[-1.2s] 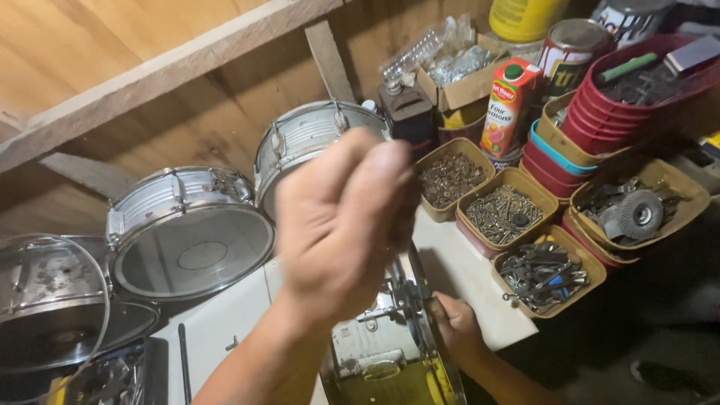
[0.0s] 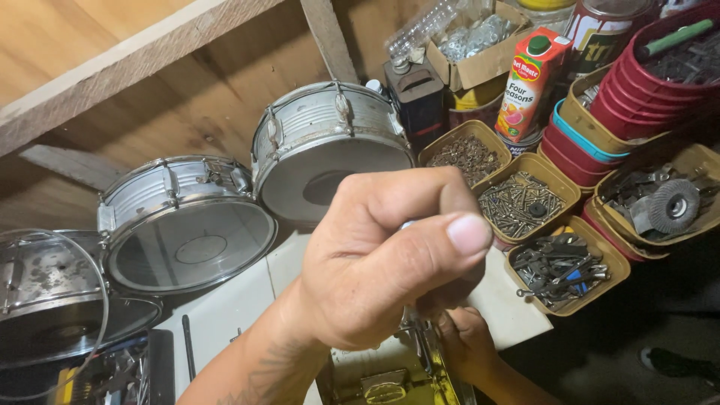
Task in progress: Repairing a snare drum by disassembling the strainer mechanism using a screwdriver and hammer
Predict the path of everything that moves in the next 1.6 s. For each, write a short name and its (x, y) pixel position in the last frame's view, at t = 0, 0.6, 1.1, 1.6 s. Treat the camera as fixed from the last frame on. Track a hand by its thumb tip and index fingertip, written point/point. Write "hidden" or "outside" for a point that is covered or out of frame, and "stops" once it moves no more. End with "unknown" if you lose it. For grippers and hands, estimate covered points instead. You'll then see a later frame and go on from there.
snare drum with yellowish shell and chrome strainer: (385, 351) (381, 335) (383, 330) (384, 327)
dark-handled screwdriver: (407, 226) (547, 264) (531, 251) (541, 257)
left hand: (481, 226)/(448, 269) (624, 323)/(533, 300) (612, 303)/(512, 303) (625, 310)/(537, 321)
right hand: (441, 313)/(442, 337) (439, 312)/(424, 292) (442, 310)/(434, 330) (443, 311)/(431, 307)

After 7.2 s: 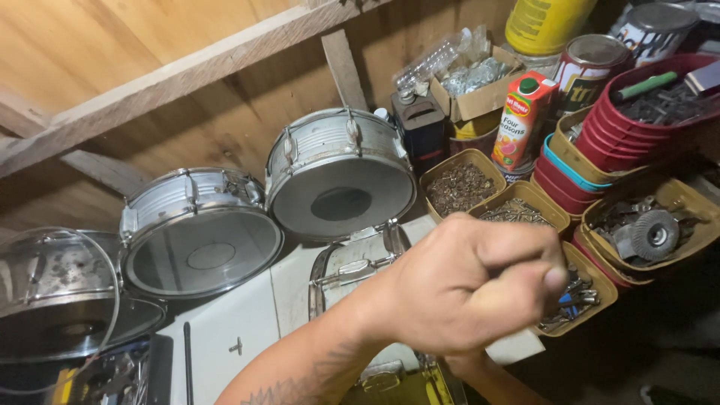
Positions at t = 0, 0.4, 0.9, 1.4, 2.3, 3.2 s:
snare drum with yellowish shell and chrome strainer: (377, 326) (379, 344) (379, 355) (354, 374) (328, 382) outside
dark-handled screwdriver: hidden (262, 329) (249, 369) (290, 339) (282, 373) (213, 399)
left hand: (555, 275)/(527, 301) (443, 321)/(428, 275) (382, 327)/(385, 290) (318, 357)/(314, 317) (309, 381)/(290, 355) outside/(236, 362)
right hand: (428, 393)/outside (431, 309)/(414, 313) (425, 303)/(429, 321) (375, 324)/(375, 331) (368, 398)/(374, 350) (380, 353)/(373, 337)

